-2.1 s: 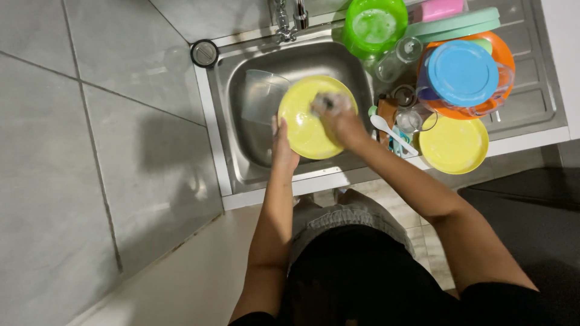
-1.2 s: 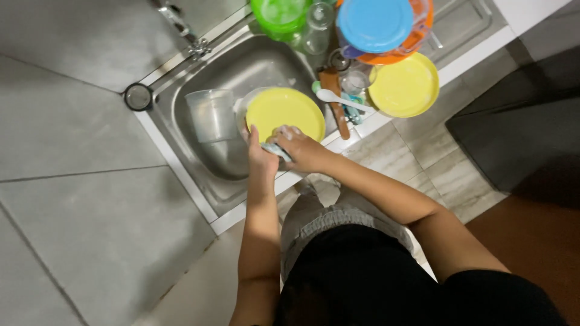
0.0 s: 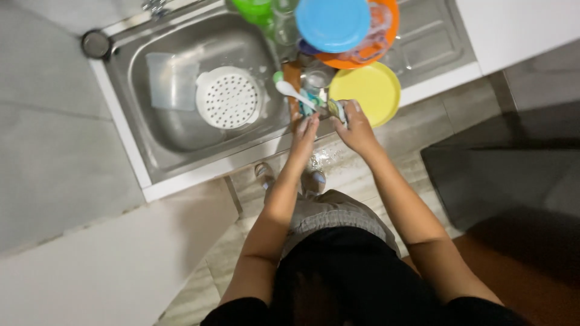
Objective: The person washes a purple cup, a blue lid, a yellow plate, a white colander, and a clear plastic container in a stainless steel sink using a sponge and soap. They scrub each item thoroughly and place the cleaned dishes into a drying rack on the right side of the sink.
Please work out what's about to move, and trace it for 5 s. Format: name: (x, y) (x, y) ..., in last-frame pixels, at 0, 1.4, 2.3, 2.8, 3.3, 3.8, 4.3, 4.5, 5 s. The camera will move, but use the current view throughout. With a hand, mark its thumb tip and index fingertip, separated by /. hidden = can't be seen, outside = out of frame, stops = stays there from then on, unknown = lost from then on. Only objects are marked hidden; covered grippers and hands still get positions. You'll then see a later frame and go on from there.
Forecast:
soapy yellow-green sponge: (337, 111) (188, 78) (209, 45) (163, 45) (172, 74) (216, 35) (173, 25) (192, 24) (172, 55)
white colander: (228, 97) (225, 74) (215, 96) (205, 80) (211, 85) (232, 90) (202, 74) (211, 84) (210, 94)
left hand: (316, 119)/(318, 111) (213, 86)/(213, 76) (185, 117)/(186, 105) (206, 102)/(201, 86) (205, 106)/(197, 92) (205, 111)/(203, 104) (185, 98)/(186, 93) (189, 107)/(191, 106) (187, 99)/(187, 94)
right hand: (334, 121)/(339, 104) (186, 81)/(189, 65) (199, 25)/(202, 31) (161, 60)/(155, 55) (167, 78)/(169, 74) (213, 34)/(210, 21) (173, 18)/(166, 12) (184, 6)/(182, 27) (160, 52)/(169, 54)

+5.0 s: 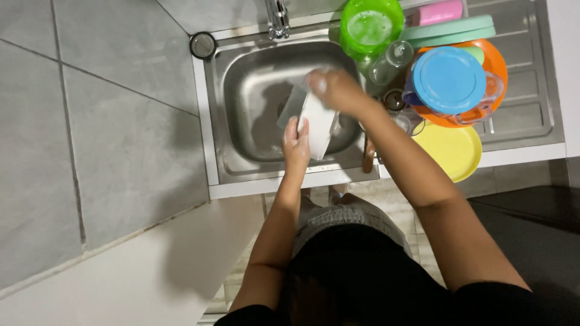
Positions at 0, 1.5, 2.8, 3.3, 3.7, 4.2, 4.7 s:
soapy yellow-green sponge: (314, 83) (295, 116) (326, 111) (300, 117) (370, 75) (312, 88) (360, 75)
white colander: (319, 120) (315, 98) (304, 89) (314, 86) (314, 104) (319, 114) (313, 97)
left hand: (304, 121)/(300, 115) (267, 114)/(277, 104) (254, 102)/(270, 90) (268, 104)/(275, 94) (265, 111)/(273, 103) (307, 112)/(303, 112) (260, 111)/(276, 96)
right hand: (308, 80)/(308, 81) (302, 122)/(302, 115) (327, 116)/(328, 106) (307, 126)/(304, 114) (369, 80)/(373, 73) (323, 88)/(307, 84) (362, 88)/(356, 70)

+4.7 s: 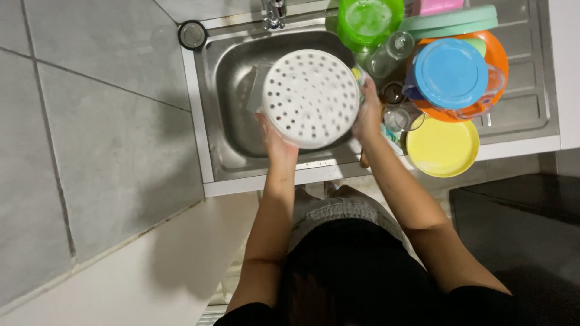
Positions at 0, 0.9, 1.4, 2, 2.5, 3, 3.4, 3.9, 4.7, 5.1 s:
soapy yellow-green sponge: (359, 76) (358, 78) (363, 76) (315, 111) (312, 101) (300, 98) (325, 94) (311, 95) (328, 85) (339, 82)
white colander: (311, 99) (304, 84) (318, 97) (315, 97) (309, 94) (330, 104) (313, 99) (323, 109) (322, 101) (322, 104)
left hand: (257, 115)/(273, 98) (263, 116)/(279, 99) (272, 114)/(281, 106) (285, 107)/(272, 97) (274, 109)/(259, 99) (290, 108)/(282, 93) (276, 102)/(265, 85) (293, 105)/(285, 89) (290, 106)/(280, 89) (297, 104)/(285, 85)
right hand: (361, 89)/(355, 71) (357, 85)/(362, 69) (359, 83)/(362, 74) (315, 132)/(310, 112) (318, 116)/(310, 100) (304, 100)/(303, 88) (331, 106)/(325, 93) (324, 104)/(313, 89) (333, 96)/(328, 88) (349, 89)/(340, 76)

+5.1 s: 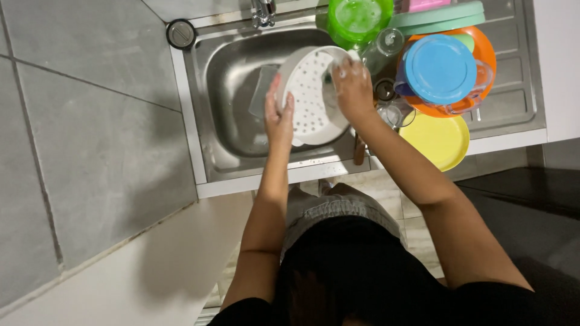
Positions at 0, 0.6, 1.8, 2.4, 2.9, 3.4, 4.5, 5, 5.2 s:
soapy yellow-green sponge: (333, 74) (305, 128) (308, 92) (296, 125) (300, 106) (333, 82) (302, 121) (303, 92) (297, 107)
white colander: (317, 96) (314, 89) (312, 98) (312, 92) (312, 99) (317, 108) (334, 89) (336, 100) (319, 99)
left hand: (292, 96)/(279, 77) (279, 100)/(268, 85) (280, 101)/(269, 88) (275, 98)/(265, 84) (280, 98)/(270, 83) (295, 98)/(284, 80) (288, 91)/(278, 75) (297, 102)/(286, 90) (287, 100)/(276, 87)
right hand: (344, 82)/(335, 68) (302, 133)/(303, 125) (320, 105)/(312, 86) (298, 128)/(287, 118) (306, 119)/(299, 108) (342, 93)/(332, 78) (299, 131)/(296, 106) (301, 97)/(304, 85) (298, 114)/(295, 98)

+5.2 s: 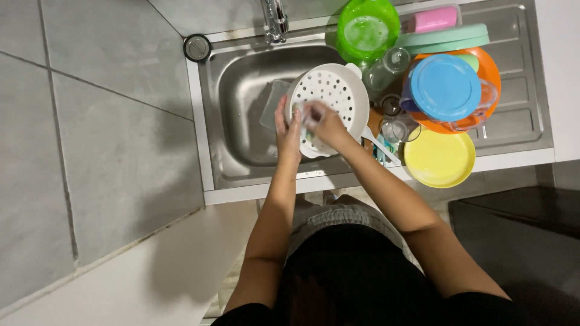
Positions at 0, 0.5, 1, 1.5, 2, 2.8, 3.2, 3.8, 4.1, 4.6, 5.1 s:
soapy yellow-green sponge: (305, 116) (325, 81) (346, 99) (314, 92) (333, 71) (325, 98) (328, 81) (337, 77) (358, 92) (316, 129) (341, 95)
white colander: (327, 110) (329, 121) (320, 116) (308, 110) (318, 112) (329, 132) (318, 123) (314, 115) (307, 108) (289, 95) (298, 101)
left hand: (295, 109)/(285, 96) (306, 127)/(293, 101) (298, 122)/(285, 95) (303, 123)/(280, 98) (306, 131)/(275, 105) (315, 118)/(309, 95) (304, 115)/(291, 92) (286, 123)/(270, 106) (263, 117)/(256, 116) (277, 129)/(285, 126) (264, 122)/(254, 123)
right hand: (306, 123)/(304, 108) (336, 85)/(325, 84) (345, 106)/(343, 99) (319, 101)/(309, 92) (332, 74)/(319, 68) (329, 111)/(319, 96) (337, 95)/(321, 84) (345, 83)/(330, 73) (362, 101)/(358, 89) (329, 134)/(320, 122) (346, 114)/(340, 94)

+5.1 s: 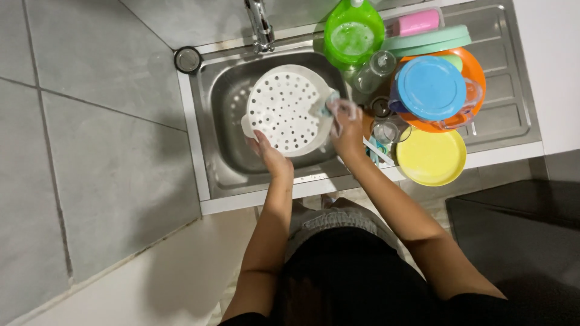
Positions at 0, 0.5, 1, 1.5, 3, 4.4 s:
soapy yellow-green sponge: (330, 104) (333, 103) (328, 103) (288, 119) (306, 145) (346, 79)
white colander: (289, 110) (307, 111) (304, 106) (312, 108) (302, 110) (314, 121)
left hand: (256, 134)/(247, 134) (283, 115)/(266, 100) (275, 120)/(262, 114) (284, 117)/(273, 107) (263, 110)/(258, 106) (271, 133)/(272, 132)
right hand: (336, 122)/(329, 103) (342, 115)/(330, 100) (332, 102)/(338, 94) (284, 130)/(281, 121) (305, 151)/(298, 146) (348, 88)/(342, 75)

